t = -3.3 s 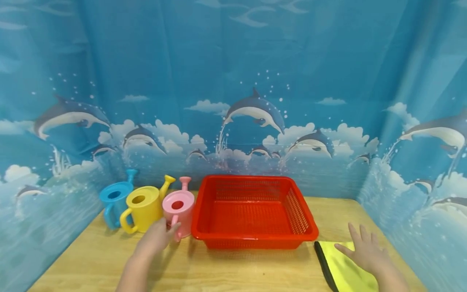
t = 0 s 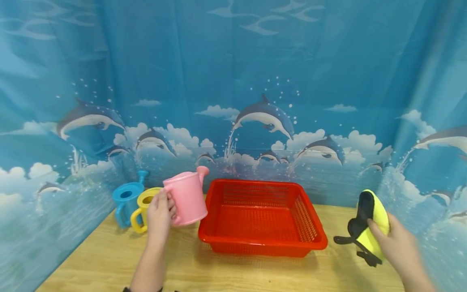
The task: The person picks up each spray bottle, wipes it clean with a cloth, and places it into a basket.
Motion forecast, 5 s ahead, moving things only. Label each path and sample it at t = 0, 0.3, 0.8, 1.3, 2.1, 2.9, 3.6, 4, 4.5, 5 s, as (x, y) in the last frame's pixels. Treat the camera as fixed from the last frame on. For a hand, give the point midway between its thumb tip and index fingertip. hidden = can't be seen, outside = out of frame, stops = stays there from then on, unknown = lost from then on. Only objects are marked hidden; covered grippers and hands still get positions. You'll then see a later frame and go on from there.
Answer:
pink watering can: (188, 198) (198, 197) (236, 208) (245, 206) (256, 195) (246, 188) (236, 186) (242, 187) (261, 200) (255, 196)
yellow cloth with black trim: hidden (343, 210) (301, 205) (266, 208) (271, 206) (266, 205) (251, 214) (260, 210) (277, 204) (272, 205)
left hand: (165, 193) (175, 191) (213, 196) (232, 195) (252, 204) (243, 200) (221, 193) (234, 197) (256, 208) (252, 205)

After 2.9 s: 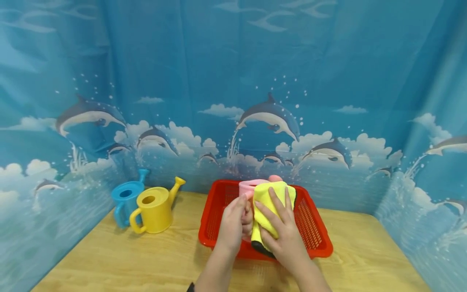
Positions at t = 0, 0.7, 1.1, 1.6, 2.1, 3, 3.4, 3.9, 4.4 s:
pink watering can: (250, 191) (240, 189) (246, 191) (265, 205) (259, 201) (238, 188) (243, 189) (266, 212) (260, 209)
yellow cloth with black trim: (271, 211) (255, 220) (264, 215) (283, 211) (277, 211) (252, 219) (262, 215) (284, 211) (277, 212)
left hand: (247, 204) (223, 196) (237, 201) (260, 213) (256, 210) (218, 194) (234, 200) (258, 212) (250, 208)
right hand: (256, 215) (243, 227) (253, 217) (275, 203) (268, 207) (240, 228) (250, 218) (278, 204) (271, 207)

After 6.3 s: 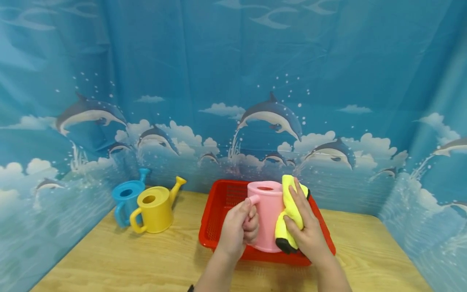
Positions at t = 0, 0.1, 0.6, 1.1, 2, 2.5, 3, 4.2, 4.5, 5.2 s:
pink watering can: (267, 215) (264, 213) (248, 202) (238, 199) (271, 216) (257, 206) (245, 198) (263, 209) (253, 202) (275, 217)
yellow cloth with black trim: (290, 213) (285, 213) (271, 222) (270, 233) (295, 214) (280, 221) (275, 228) (292, 222) (286, 222) (301, 208)
left hand: (250, 210) (246, 209) (226, 199) (209, 195) (243, 208) (228, 202) (211, 198) (229, 206) (221, 203) (246, 212)
right hand: (286, 202) (282, 203) (264, 214) (260, 223) (295, 197) (278, 201) (271, 206) (289, 199) (281, 205) (299, 200)

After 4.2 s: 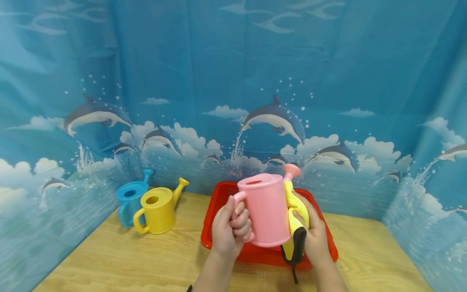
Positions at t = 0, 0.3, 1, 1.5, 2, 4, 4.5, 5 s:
pink watering can: (266, 211) (257, 204) (278, 219) (272, 215) (258, 204) (247, 206) (254, 211) (257, 214)
yellow cloth with black trim: (295, 225) (289, 224) (304, 211) (300, 215) (288, 223) hidden hidden (323, 191)
left hand: (232, 207) (224, 204) (249, 213) (240, 209) (228, 205) (242, 224) (252, 236) (254, 237)
right hand: (292, 202) (284, 207) (301, 203) (294, 200) (282, 205) unknown

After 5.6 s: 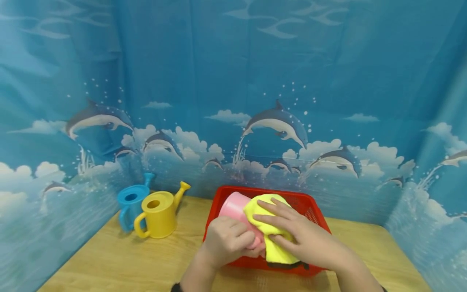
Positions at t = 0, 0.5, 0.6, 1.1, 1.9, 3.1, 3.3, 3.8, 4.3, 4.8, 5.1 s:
pink watering can: (239, 215) (233, 212) (230, 211) (270, 258) (237, 220) (245, 240) (243, 233) (246, 233) (245, 237) stops
yellow cloth with black trim: (272, 226) (269, 227) (264, 226) (238, 210) (272, 231) (245, 218) (256, 224) (281, 235) (250, 222) (253, 221) (275, 229)
left hand: (256, 246) (257, 249) (257, 249) (261, 256) (251, 248) (248, 253) (245, 251) (244, 253) (246, 254) (245, 255) (242, 252)
right hand: (259, 227) (250, 227) (246, 226) (229, 221) (254, 232) (230, 216) (239, 220) (258, 223) (231, 213) (234, 213) (253, 220)

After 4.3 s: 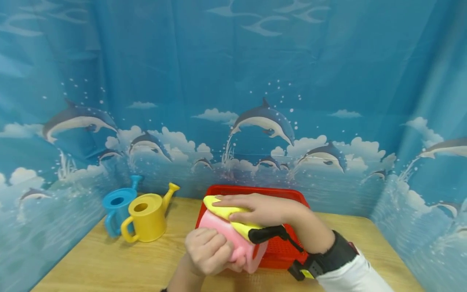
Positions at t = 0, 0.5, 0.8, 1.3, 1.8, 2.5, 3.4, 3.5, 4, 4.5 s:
pink watering can: (233, 235) (237, 239) (236, 236) (238, 237) (241, 243) (236, 237) (240, 246) (239, 244) (235, 239) (233, 238)
yellow cloth with black trim: (239, 221) (241, 219) (263, 226) (268, 228) (242, 213) (268, 223) (253, 217) (252, 216) (266, 223) (271, 230)
left hand: (234, 253) (233, 254) (230, 251) (232, 254) (232, 259) (225, 252) (232, 268) (229, 267) (220, 253) (214, 245)
right hand: (219, 212) (222, 212) (241, 218) (244, 213) (225, 203) (248, 213) (236, 207) (233, 207) (245, 220) (252, 221)

